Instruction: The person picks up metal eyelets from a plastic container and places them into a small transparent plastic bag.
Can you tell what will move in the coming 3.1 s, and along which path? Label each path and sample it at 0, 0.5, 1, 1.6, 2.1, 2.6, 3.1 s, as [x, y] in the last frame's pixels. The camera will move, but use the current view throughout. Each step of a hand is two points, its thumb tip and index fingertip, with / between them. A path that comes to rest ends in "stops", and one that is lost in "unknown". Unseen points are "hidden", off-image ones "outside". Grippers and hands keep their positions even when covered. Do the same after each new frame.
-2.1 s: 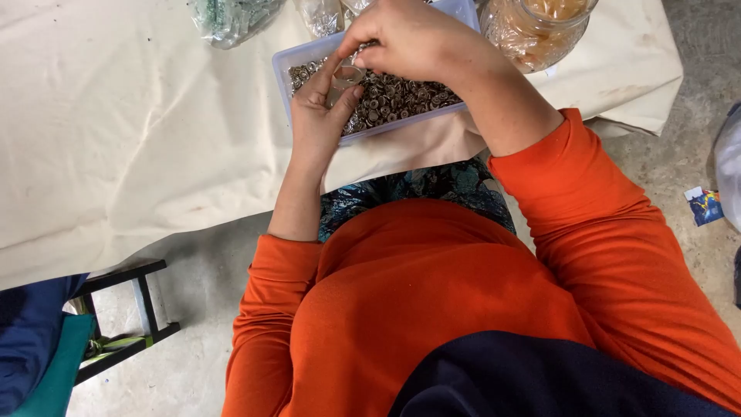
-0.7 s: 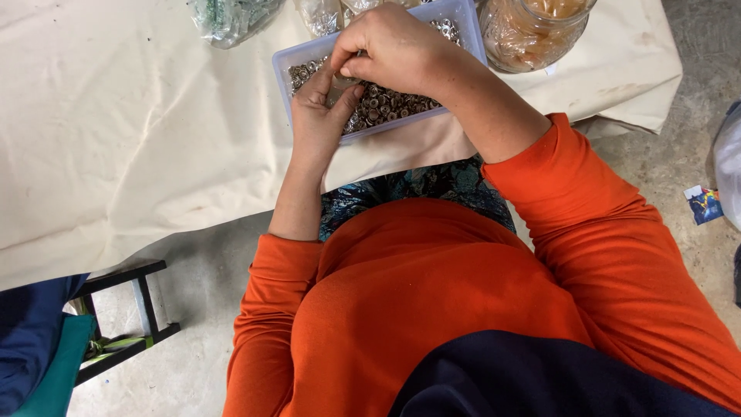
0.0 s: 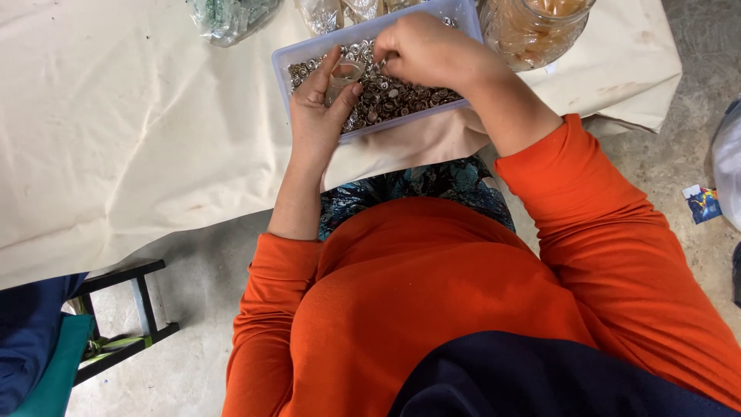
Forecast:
left hand: [360, 87]/[336, 46] [360, 87]/[336, 47] [360, 87]/[340, 44] [361, 85]/[341, 45] [361, 86]/[352, 52] [352, 84]/[334, 43] [376, 100]/[372, 73]
right hand: [386, 68]/[380, 67] [361, 55]/[348, 54] [346, 56]/[331, 63] [350, 57]/[343, 60] [355, 59]/[327, 63] [375, 75]/[352, 75] [347, 55]/[330, 26]

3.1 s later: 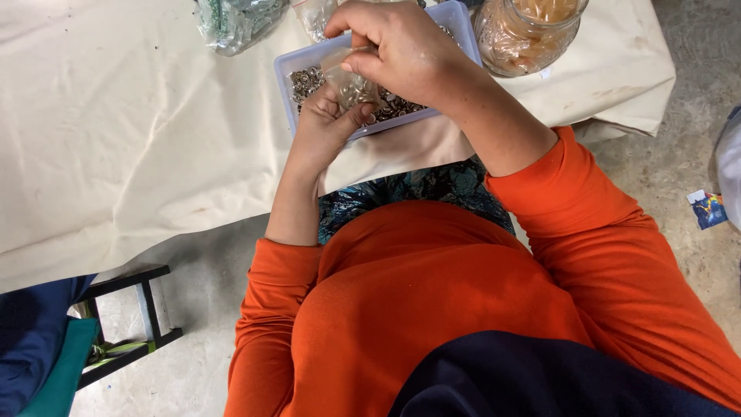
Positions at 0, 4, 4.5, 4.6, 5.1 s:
left hand: [374, 105]/[370, 79] [287, 135]/[243, 101] [288, 135]/[244, 99] [285, 133]/[242, 99] [360, 124]/[312, 65]

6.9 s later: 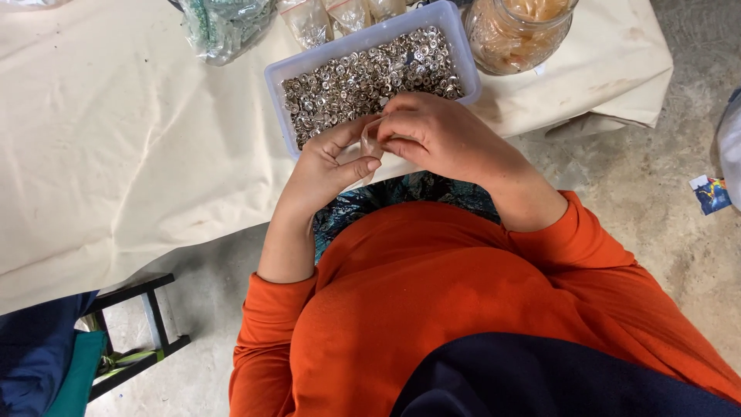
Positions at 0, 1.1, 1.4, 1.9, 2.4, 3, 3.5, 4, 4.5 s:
small clear plastic bag: [370, 145] [367, 142] [366, 148] [367, 132] [361, 153] [365, 159] [366, 154] [372, 144] [369, 147]
left hand: [384, 166]/[379, 118] [390, 149]/[379, 108] [386, 152]/[377, 120] [363, 143]/[371, 112] [354, 163]/[374, 122] [376, 176]/[381, 173] [368, 157]/[365, 169] [361, 150]/[371, 135] [368, 160]/[374, 167]
right hand: [384, 145]/[381, 141] [371, 139]/[370, 139] [367, 151]/[378, 146] [372, 146]/[380, 142] [381, 157]/[367, 136] [373, 164]/[391, 157] [376, 158]/[385, 144] [400, 108]/[400, 107] [372, 140]/[386, 141]

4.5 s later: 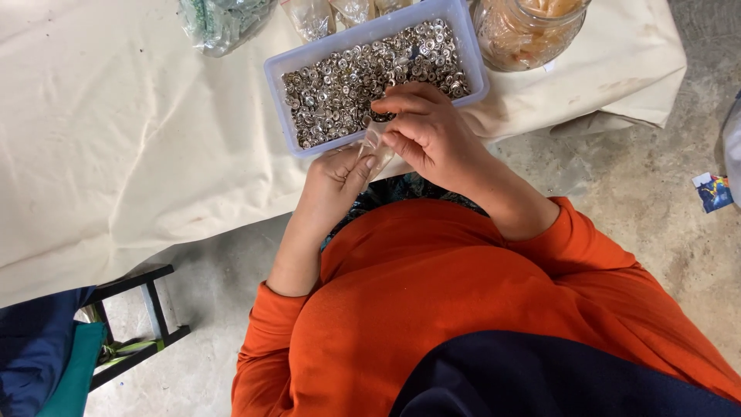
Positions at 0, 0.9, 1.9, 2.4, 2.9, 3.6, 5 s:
small clear plastic bag: [374, 147] [367, 163] [327, 96] [332, 94] [332, 94] [332, 94] [324, 90]
left hand: [373, 160]/[378, 167] [369, 178]/[375, 140] [346, 109]/[321, 71] [351, 105]/[328, 68] [350, 104]/[327, 66] [350, 103]/[328, 65] [342, 102]/[318, 67]
right hand: [377, 140]/[392, 141] [383, 167]/[382, 160] [387, 96]/[376, 92] [363, 63]/[360, 59] [348, 65]/[328, 54] [337, 65]/[330, 60] [383, 89]/[366, 83]

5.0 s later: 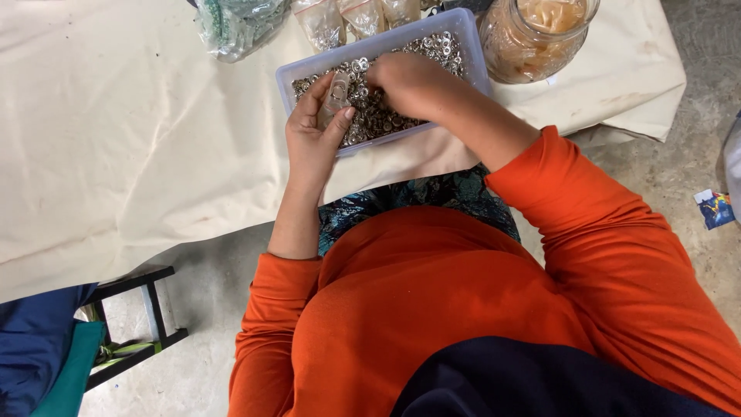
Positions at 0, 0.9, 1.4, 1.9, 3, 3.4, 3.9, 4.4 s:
small clear plastic bag: [335, 98] [345, 103] [344, 110] [342, 112] [341, 102] stops
left hand: [352, 110]/[331, 76] [361, 113]/[343, 78] [363, 117]/[350, 86] [362, 117]/[348, 82] [357, 114]/[341, 81] stops
right hand: [392, 99]/[375, 92] [364, 84]/[351, 81] [382, 89]/[364, 108] [354, 89]/[341, 91] [400, 105]/[380, 95] [397, 68]/[377, 71] [359, 68]/[341, 60] [349, 80]/[338, 80]

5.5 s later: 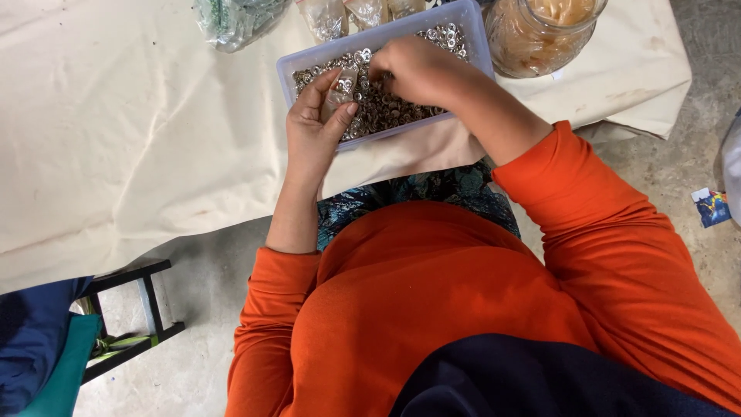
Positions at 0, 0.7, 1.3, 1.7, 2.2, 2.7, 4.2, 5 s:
left hand: [356, 106]/[339, 73] [357, 107]/[339, 72] [352, 109]/[328, 72] [353, 108]/[330, 70] [355, 111]/[332, 74] [361, 108]/[343, 75] [358, 107]/[343, 75] [361, 122]/[352, 98]
right hand: [389, 88]/[373, 86] [346, 65]/[336, 65] [332, 74]/[325, 73] [342, 84]/[318, 81] [398, 108]/[390, 90] [371, 64]/[365, 63] [348, 76]/[328, 84] [350, 72]/[345, 82]

